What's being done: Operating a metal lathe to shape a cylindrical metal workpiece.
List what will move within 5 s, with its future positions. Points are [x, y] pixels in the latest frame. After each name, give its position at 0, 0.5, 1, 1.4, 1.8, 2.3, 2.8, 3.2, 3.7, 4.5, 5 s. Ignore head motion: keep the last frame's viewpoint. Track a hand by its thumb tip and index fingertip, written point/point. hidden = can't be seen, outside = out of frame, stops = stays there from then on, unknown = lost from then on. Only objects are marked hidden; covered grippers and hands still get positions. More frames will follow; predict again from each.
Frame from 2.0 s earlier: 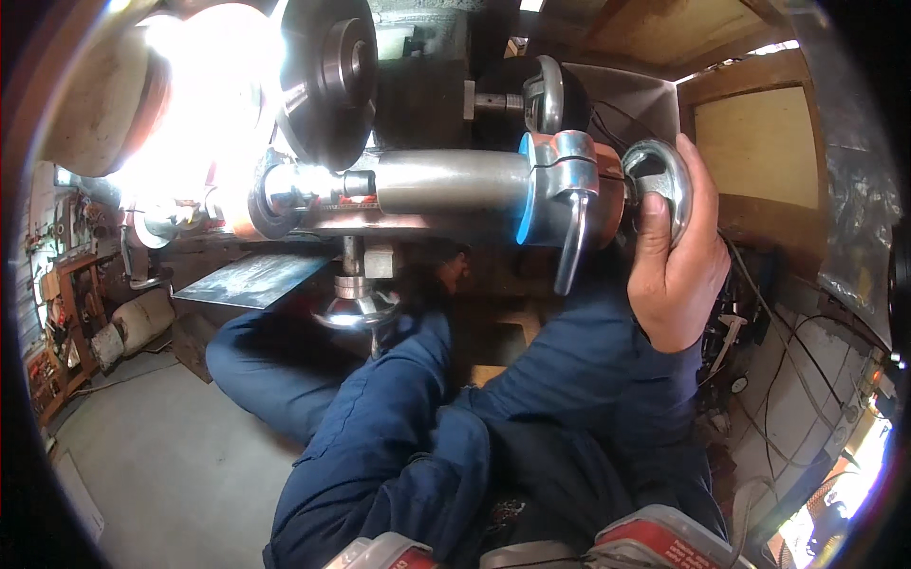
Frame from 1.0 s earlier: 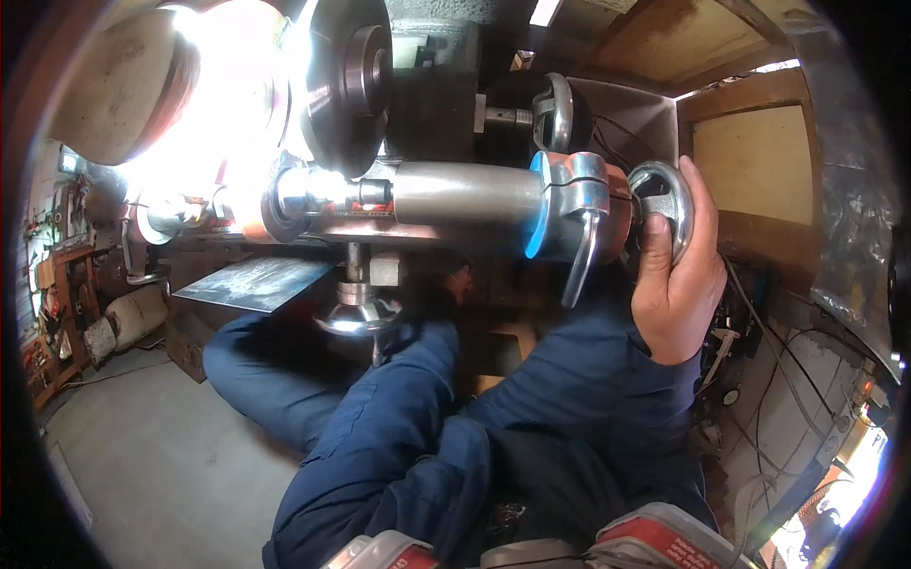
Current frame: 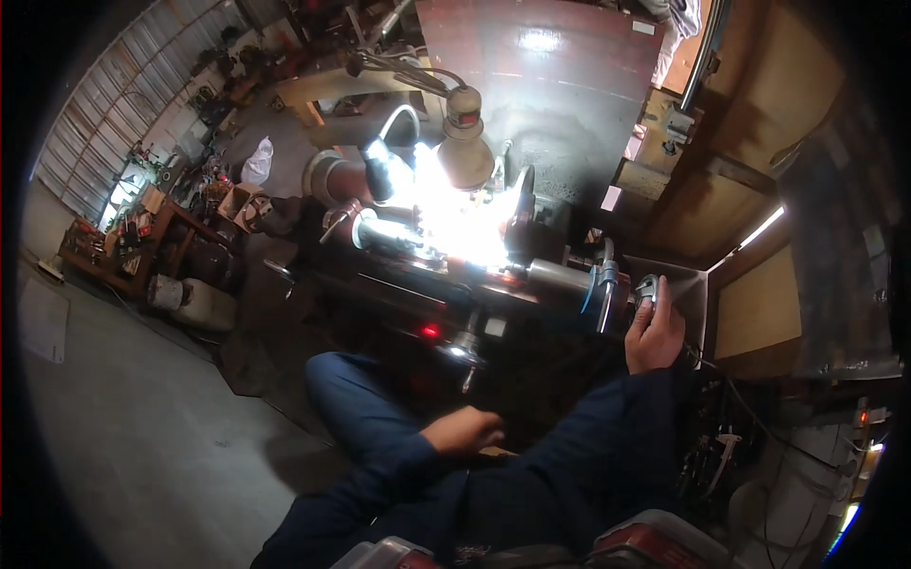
chrome spoked handwheel: [646, 296] [645, 297] [646, 299] [646, 298] [642, 296] [644, 299] [656, 296] [655, 300] [651, 300] [649, 306] [654, 315]
left hand: [496, 439]/[496, 430] [474, 363]/[460, 345] [425, 209]/[421, 210] [422, 216]/[421, 211] [423, 214]/[423, 207] [363, 307]/[365, 310] [486, 364]/[472, 335] [467, 365]/[465, 353] [470, 377]/[473, 380] [444, 356]/[445, 351] [475, 366]/[471, 319]
right hand: [649, 301]/[664, 276] [643, 299]/[662, 274] [644, 305]/[665, 277] [644, 304]/[666, 276] [641, 305]/[663, 275] [637, 311]/[665, 280] [657, 303]/[677, 278] [660, 303]/[677, 281] [657, 296]/[673, 274] [654, 284]/[659, 275] [660, 302]/[655, 296]

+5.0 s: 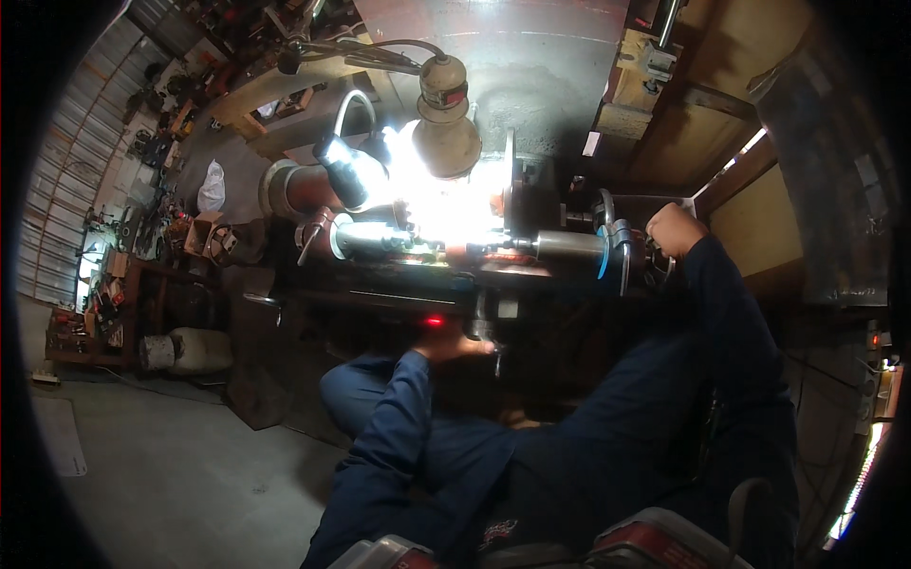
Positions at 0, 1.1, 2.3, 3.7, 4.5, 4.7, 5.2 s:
chrome spoked handwheel: [659, 257] [661, 252] [656, 249] [666, 250] [672, 241] [666, 240] [662, 253]
left hand: [491, 349]/[474, 299] [493, 348]/[472, 310] [486, 349]/[471, 311] [417, 324]/[425, 305] [337, 200]/[334, 199] [337, 202]/[341, 192] [337, 208]/[337, 212]
right hand: [663, 244]/[657, 238] [680, 214]/[682, 203] [669, 229]/[668, 215] [676, 229]/[674, 219] [672, 222]/[670, 217] [675, 236]/[676, 220] [669, 252]/[678, 231]

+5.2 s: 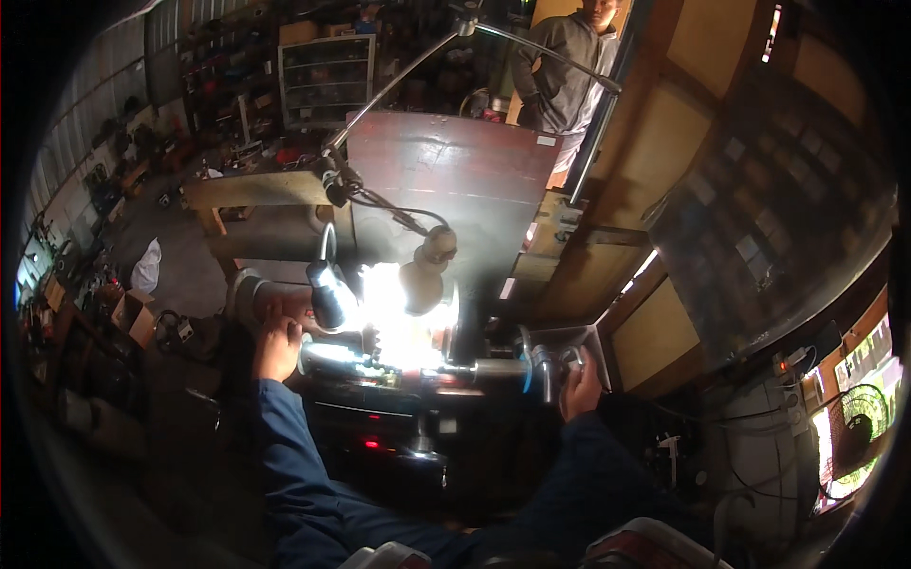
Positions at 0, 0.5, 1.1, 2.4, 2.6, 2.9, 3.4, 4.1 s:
left hand: [296, 326]/[293, 330] [299, 323]/[296, 324] [300, 328]/[295, 331] [296, 323]/[292, 325] [296, 325]/[293, 328] [295, 326]/[292, 328] [294, 323]/[280, 295] [296, 327]/[292, 327]
right hand: [578, 365]/[584, 348] [580, 362]/[584, 344] [571, 346]/[570, 345] [567, 342]/[566, 342] [568, 343]/[566, 341] [571, 350]/[570, 345] [583, 358]/[584, 345] [576, 346]/[575, 342]

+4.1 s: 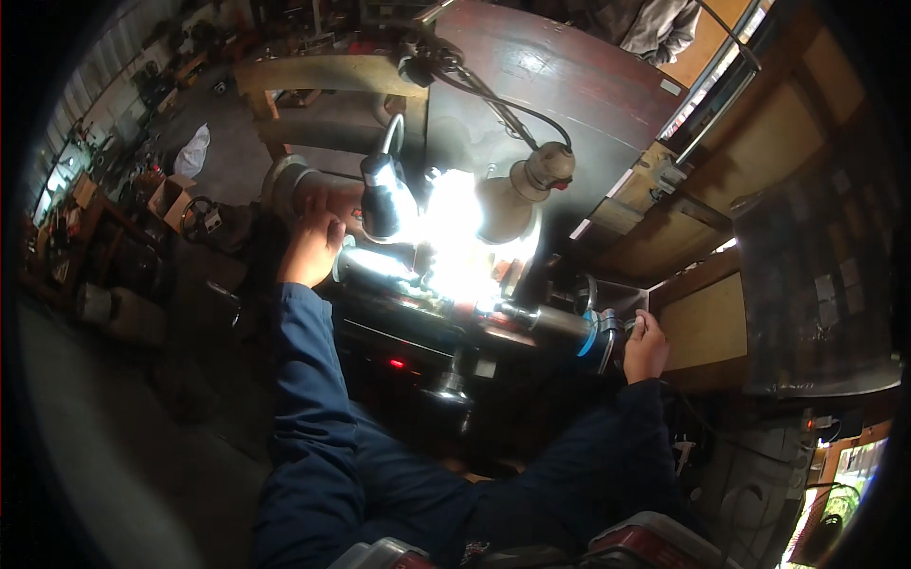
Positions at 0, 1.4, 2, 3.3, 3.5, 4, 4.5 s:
left hand: [339, 225]/[335, 225] [336, 221]/[323, 214] [418, 270]/[412, 256] [288, 161]/[284, 171] [383, 158]/[384, 157] [405, 182]/[411, 189] [404, 168]/[412, 169]
right hand: [640, 317]/[640, 312] [632, 312]/[631, 309] [634, 315]/[633, 311] [626, 322]/[628, 313] [634, 327]/[637, 318] [630, 334]/[636, 324] [640, 323]/[643, 312]

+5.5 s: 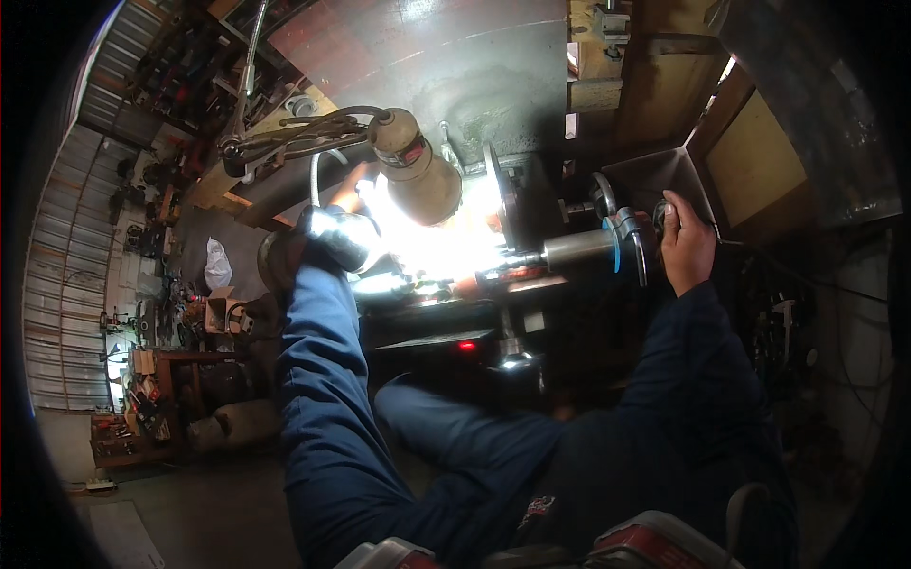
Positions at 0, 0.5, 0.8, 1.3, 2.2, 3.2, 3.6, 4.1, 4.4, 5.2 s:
left hand: [374, 174]/[380, 168] [343, 187]/[343, 177] [356, 292]/[348, 285] [413, 263]/[400, 257] [343, 260]/[341, 261] [342, 271]/[340, 271] [342, 266]/[337, 264] [337, 276]/[327, 263] [332, 270]/[321, 257] [333, 273]/[309, 251]
right hand: [671, 206]/[667, 192] [664, 206]/[661, 190] [669, 206]/[666, 189] [669, 216]/[670, 197] [662, 194]/[660, 184] [679, 228]/[675, 208] [665, 202]/[662, 191] [673, 229]/[673, 211] [679, 231]/[679, 212] [681, 238]/[681, 219]

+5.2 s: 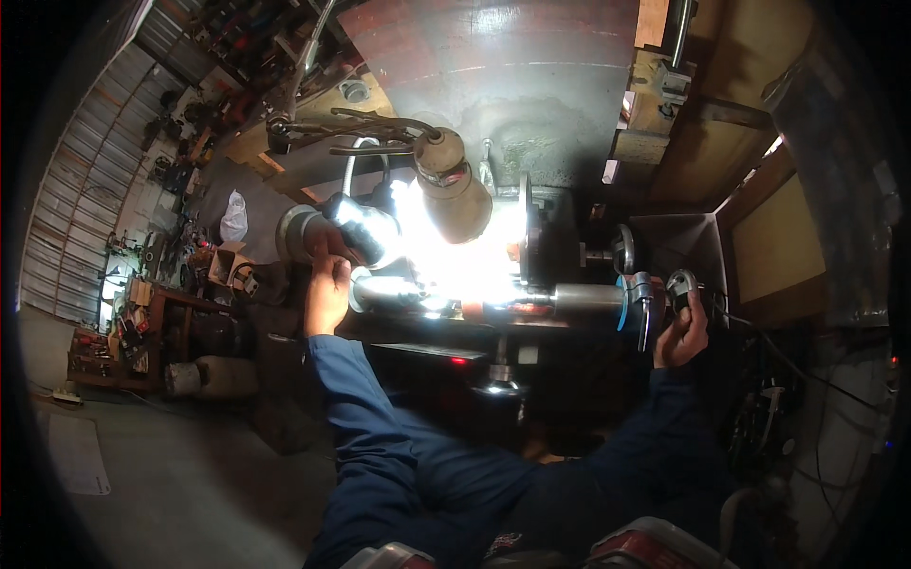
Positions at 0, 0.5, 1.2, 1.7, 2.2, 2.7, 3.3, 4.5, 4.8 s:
chrome spoked handwheel: [680, 294] [682, 287] [673, 271] [680, 291] [672, 285] [678, 292] [680, 284] [678, 296] [680, 295]
left hand: [346, 261]/[327, 234] [356, 253]/[353, 251] [342, 259]/[331, 258] [291, 286]/[288, 287] [358, 382]/[348, 379] [384, 441]/[376, 451] [328, 335]/[303, 320] [347, 270]/[337, 260] [346, 272]/[337, 261]
right hand: [688, 307]/[692, 290] [686, 267]/[684, 259] [658, 236]/[679, 244] [677, 314]/[707, 288] [672, 278]/[683, 267] [673, 311]/[698, 294] [681, 283]/[690, 259] [689, 295]/[694, 273] [689, 287]/[690, 265]

